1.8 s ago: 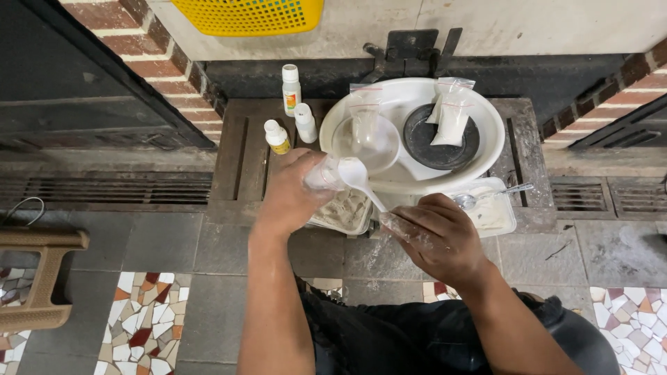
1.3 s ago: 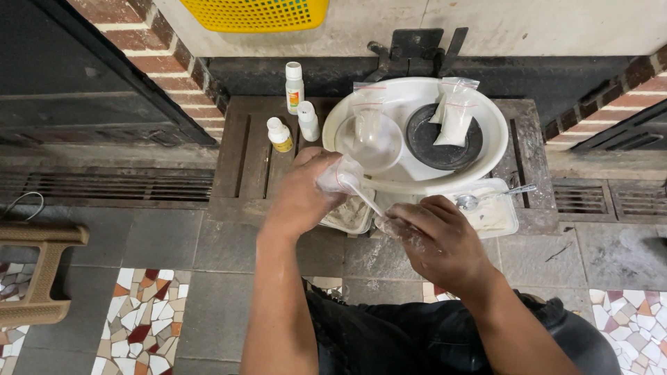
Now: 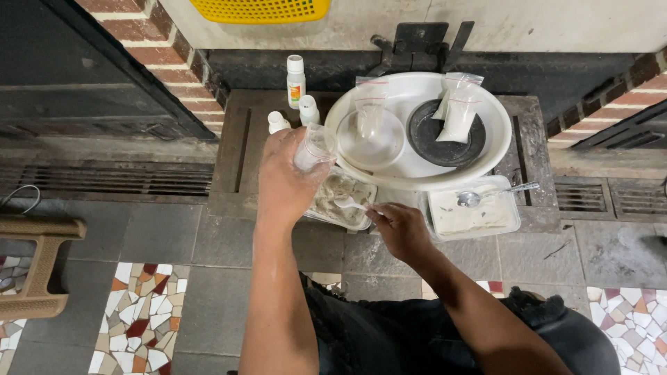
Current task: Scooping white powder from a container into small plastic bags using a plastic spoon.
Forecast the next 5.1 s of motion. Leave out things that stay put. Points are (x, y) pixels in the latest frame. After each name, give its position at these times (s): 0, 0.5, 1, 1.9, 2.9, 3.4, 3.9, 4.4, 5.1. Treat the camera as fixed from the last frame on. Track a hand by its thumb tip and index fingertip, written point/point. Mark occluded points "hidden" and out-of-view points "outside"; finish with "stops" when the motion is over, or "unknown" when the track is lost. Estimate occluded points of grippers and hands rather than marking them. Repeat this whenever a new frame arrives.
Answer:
white plastic spoon: (362, 207) (367, 198) (401, 179) (377, 194) (366, 196) stops
small clear zip bag of powder: (314, 150) (311, 149) (325, 165) (299, 144) (301, 141) (304, 139) (306, 142) stops
left hand: (326, 163)/(309, 132) (324, 163)/(306, 134) (337, 182)/(327, 148) (317, 157)/(295, 130) (322, 149)/(300, 124) (323, 149)/(300, 124) (326, 150)/(303, 125) (328, 153)/(304, 127) (333, 153)/(307, 127)
right hand: (365, 210)/(368, 206) (378, 206)/(378, 202) (416, 196)/(422, 194) (407, 217)/(398, 214) (338, 212)/(340, 216) (369, 214)/(371, 218) (372, 214)/(372, 208) stops

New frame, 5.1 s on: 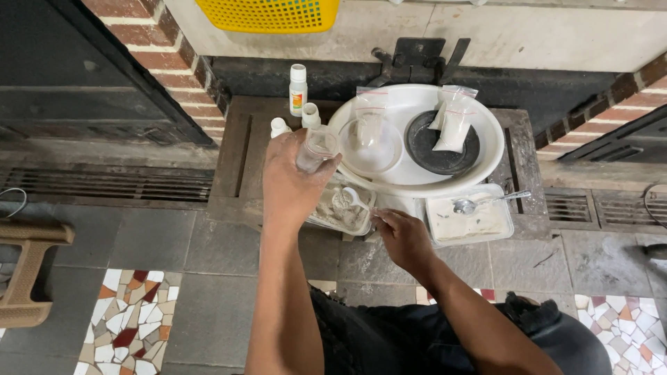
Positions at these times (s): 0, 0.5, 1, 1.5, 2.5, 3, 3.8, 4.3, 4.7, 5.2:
white plastic spoon: (366, 206) (370, 207) (394, 198) (405, 190) (365, 202) (366, 204) (403, 179) (386, 192) (372, 203) (370, 209)
small clear zip bag of powder: (316, 150) (315, 151) (319, 160) (348, 176) (313, 149) (314, 149) (327, 170) (343, 178) (326, 160) (329, 162)
left hand: (341, 159)/(316, 133) (340, 160)/(314, 133) (334, 172)/(318, 142) (361, 198)/(358, 163) (339, 156)/(309, 129) (336, 157)/(310, 130) (340, 184)/(331, 154) (359, 199)/(355, 164) (337, 174)/(325, 142) (339, 174)/(327, 143)
right hand: (372, 218)/(372, 210) (379, 218)/(378, 212) (411, 213)/(405, 203) (429, 207)/(422, 201) (376, 212)/(374, 208) (377, 210)/(375, 205) (437, 187)/(429, 176) (416, 216)/(407, 207) (384, 214)/(381, 210) (378, 216)/(376, 214)

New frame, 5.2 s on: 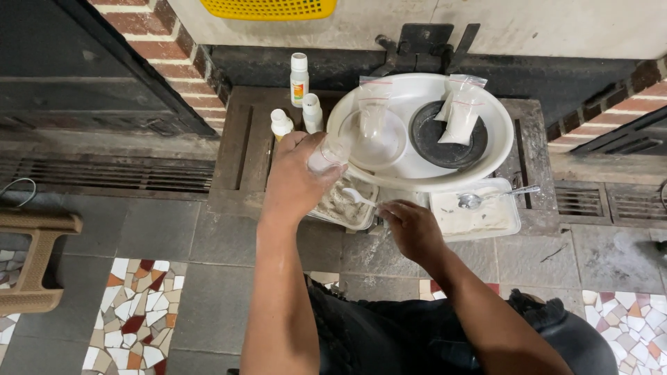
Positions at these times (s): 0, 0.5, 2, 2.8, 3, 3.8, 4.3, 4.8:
white plastic spoon: (371, 203) (374, 199) (364, 193) (365, 198) (373, 196) (392, 189) (391, 186) (374, 213)
small clear zip bag of powder: (327, 155) (327, 155) (320, 155) (324, 157) (322, 156) (346, 177) (321, 154) (355, 160)
left hand: (337, 168)/(326, 135) (339, 167)/(326, 135) (328, 166)/(319, 138) (339, 171)/(324, 136) (335, 171)/(324, 139) (355, 199)/(356, 167) (334, 167)/(320, 137) (376, 177)/(359, 137)
right hand: (379, 211)/(377, 208) (385, 206)/(383, 205) (379, 210)/(375, 204) (377, 204)/(374, 202) (387, 199)/(384, 197) (407, 203)/(401, 196) (413, 206)/(409, 206) (402, 209)/(407, 194)

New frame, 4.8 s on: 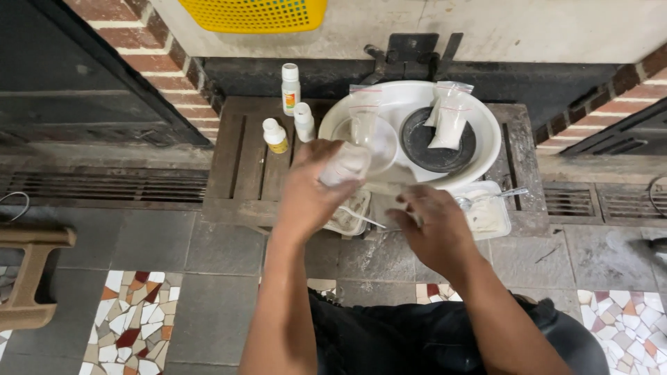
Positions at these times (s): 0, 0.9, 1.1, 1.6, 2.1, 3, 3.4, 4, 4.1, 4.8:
white plastic spoon: (361, 217) (361, 217) (361, 217) (361, 217) (361, 217) (359, 203) (360, 200) (403, 176) (411, 172) (401, 180)
small clear zip bag of powder: (344, 167) (425, 176) (428, 174) (407, 190) (359, 168) (327, 153) (324, 150) (320, 156) (326, 162) (325, 164)
left hand: (365, 183)/(347, 144) (399, 217)/(375, 154) (417, 224)/(386, 162) (429, 222)/(416, 174) (391, 192)/(369, 153) (350, 166)/(322, 129) (350, 164)/(324, 129) (339, 169)/(318, 138) (346, 176)/(324, 140) (347, 183)/(323, 157)
right hand: (392, 214)/(396, 199) (430, 190)/(431, 191) (428, 190)/(430, 190) (407, 204)/(414, 201) (401, 205)/(406, 188) (365, 207)/(366, 203) (370, 200)/(367, 202) (436, 176)/(425, 175) (450, 175)/(438, 174) (426, 204)/(424, 207)

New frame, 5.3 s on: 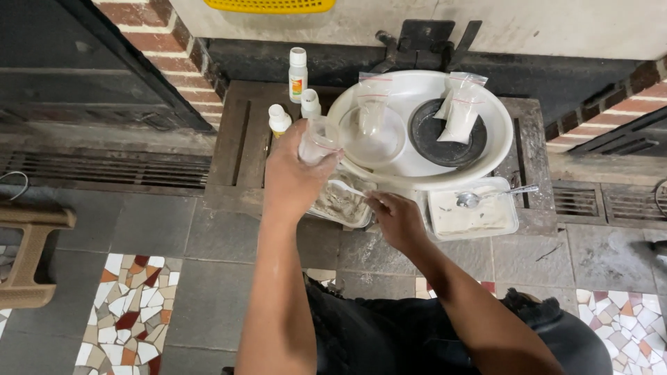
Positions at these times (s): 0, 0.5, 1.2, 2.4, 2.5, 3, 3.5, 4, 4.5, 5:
white plastic spoon: (357, 193) (361, 190) (411, 165) (369, 191) (370, 188) (370, 192) (387, 179) (408, 171) (384, 177) (355, 194)
small clear zip bag of powder: (318, 142) (317, 142) (331, 162) (317, 144) (317, 145) (319, 147) (315, 148) (344, 164) (307, 138) (316, 141)
left hand: (341, 152)/(312, 120) (344, 153)/(315, 120) (348, 178)/(335, 144) (336, 157)/(310, 126) (336, 159)/(310, 127) (338, 160)/(314, 127) (331, 161)/(309, 129) (358, 186)/(350, 148) (327, 152)/(299, 124) (338, 154)/(309, 121)
right hand: (368, 198)/(369, 194) (369, 196)/(370, 195) (445, 173)/(433, 165) (376, 196)/(377, 195) (378, 191)/(379, 191) (377, 194)/(377, 195) (413, 182)/(404, 177) (428, 180)/(416, 181) (409, 188)/(401, 186) (365, 198)/(367, 197)

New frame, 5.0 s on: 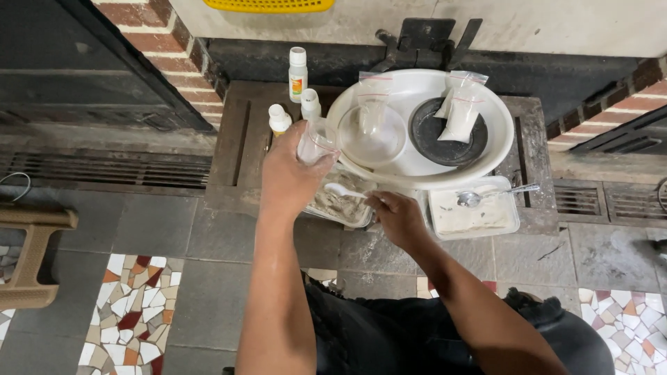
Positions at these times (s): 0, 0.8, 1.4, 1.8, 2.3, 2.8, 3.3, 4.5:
white plastic spoon: (356, 195) (374, 184) (415, 166) (383, 181) (378, 178) (365, 189) (360, 193) (399, 176)
small clear zip bag of powder: (317, 142) (314, 143) (347, 161) (352, 164) (308, 136) (313, 138) (313, 138) (351, 162)
left hand: (339, 155)/(309, 122) (333, 158)/(307, 124) (364, 185)/(351, 144) (370, 192)/(360, 150) (337, 146)/(302, 119) (341, 145)/(308, 118) (341, 147)/(308, 118) (375, 188)/(360, 149)
right hand: (366, 199)/(368, 197) (396, 185)/(391, 181) (451, 172)/(440, 167) (409, 203)/(406, 196) (405, 191)/(398, 188) (373, 195)/(371, 189) (372, 199)/(370, 195) (411, 197)/(412, 189)

